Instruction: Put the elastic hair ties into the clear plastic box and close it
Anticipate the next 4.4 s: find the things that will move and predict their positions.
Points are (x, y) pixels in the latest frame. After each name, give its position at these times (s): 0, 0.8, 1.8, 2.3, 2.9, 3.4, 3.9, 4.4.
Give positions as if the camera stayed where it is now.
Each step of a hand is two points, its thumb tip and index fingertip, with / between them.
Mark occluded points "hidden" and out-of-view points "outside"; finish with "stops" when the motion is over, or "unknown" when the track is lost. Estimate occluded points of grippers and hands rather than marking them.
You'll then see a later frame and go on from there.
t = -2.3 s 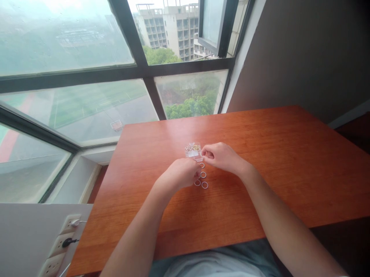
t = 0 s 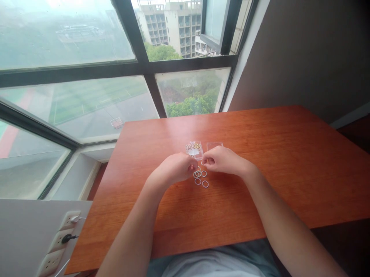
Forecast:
left hand: (188, 170)/(189, 176) (190, 172)/(192, 176) (183, 153)/(186, 155) (178, 154)/(181, 157) (181, 155)/(181, 159) (183, 165)/(185, 168) (191, 175)/(194, 178) (194, 174)/(192, 179)
right hand: (208, 164)/(208, 168) (200, 151)/(200, 152) (202, 154)/(201, 156) (208, 169)/(206, 173) (204, 166)/(205, 169) (198, 151)/(197, 152) (201, 148)/(200, 149) (202, 148)/(200, 149)

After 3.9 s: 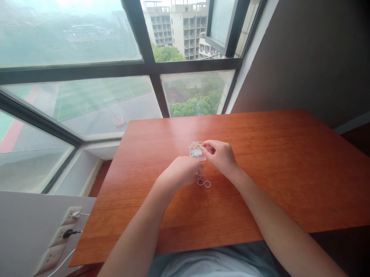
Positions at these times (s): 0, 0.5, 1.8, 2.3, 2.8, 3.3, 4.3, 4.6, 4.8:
white hair tie: (201, 182) (201, 182) (201, 182) (201, 182) (201, 182) (201, 182) (206, 164) hidden hidden
pale mint hair tie: hidden hidden (200, 168) (194, 155) hidden hidden hidden hidden hidden
left hand: (193, 175)/(196, 178) (196, 174)/(194, 178) (182, 154)/(184, 157) (182, 155)/(184, 158) (185, 158)/(187, 161) (199, 180)/(198, 182) (200, 164)/(200, 166) (205, 168)/(203, 172) (204, 163)/(203, 166)
right hand: (204, 149)/(203, 149) (205, 148)/(203, 149) (205, 168)/(205, 172) (199, 157)/(197, 158) (205, 154)/(203, 156) (208, 154)/(205, 155) (215, 160)/(212, 165) stops

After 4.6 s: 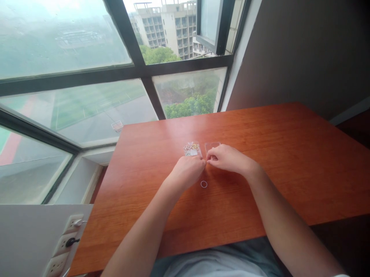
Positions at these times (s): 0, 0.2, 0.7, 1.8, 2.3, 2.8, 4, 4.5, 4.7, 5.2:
left hand: (201, 168)/(200, 172) (200, 163)/(200, 166) (188, 152)/(190, 153) (178, 168)/(183, 171) (185, 169)/(186, 174) (174, 163)/(177, 166) (187, 156)/(188, 159) (191, 154)/(192, 157) (187, 151)/(188, 152) (191, 160)/(186, 139)
right hand: (211, 160)/(209, 165) (211, 162)/(210, 167) (207, 182)/(208, 181) (201, 151)/(199, 151) (198, 152)/(197, 153) (194, 166)/(191, 167) (205, 151)/(204, 153) (205, 154)/(203, 155) (207, 153)/(204, 154) (223, 143)/(224, 144)

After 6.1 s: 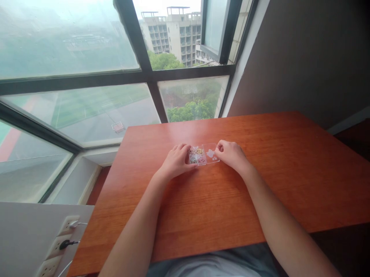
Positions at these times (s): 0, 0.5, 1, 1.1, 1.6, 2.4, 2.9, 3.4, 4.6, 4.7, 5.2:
clear plastic lid: (212, 155) (213, 152) (208, 153) (205, 153) (203, 153) (197, 154) (197, 155) (196, 154) (197, 154) (198, 154) (200, 151)
left hand: (197, 167)/(193, 152) (197, 167)/(193, 151) (197, 166)/(194, 150) (198, 166)/(194, 150) (195, 168)/(194, 145) (195, 167)/(194, 143) (196, 167)/(194, 143) (196, 167)/(195, 144) (195, 167)/(195, 150) (195, 167)/(195, 150) (199, 164)/(193, 140)
right hand: (218, 149)/(219, 152) (218, 147)/(216, 142) (205, 151)/(205, 138) (203, 153)/(204, 138) (206, 164)/(201, 144) (200, 165)/(193, 148) (200, 165)/(193, 148) (200, 164)/(192, 156) (202, 163)/(199, 148) (202, 162)/(199, 148) (203, 155)/(201, 140)

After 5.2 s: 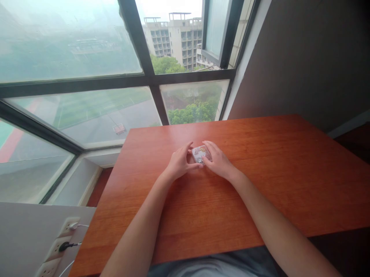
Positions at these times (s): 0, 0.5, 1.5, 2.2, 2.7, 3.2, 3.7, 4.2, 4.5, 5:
clear plastic box: (201, 155) (201, 154) hidden (238, 151) stops
clear plastic lid: (201, 153) (202, 152) hidden (238, 150) stops
left hand: (200, 166)/(193, 143) (194, 154)/(192, 143) (196, 156)/(195, 150) (198, 166)/(204, 163) stops
right hand: (203, 157)/(201, 142) (197, 160)/(193, 149) (223, 146)/(223, 137) (195, 162)/(199, 173) stops

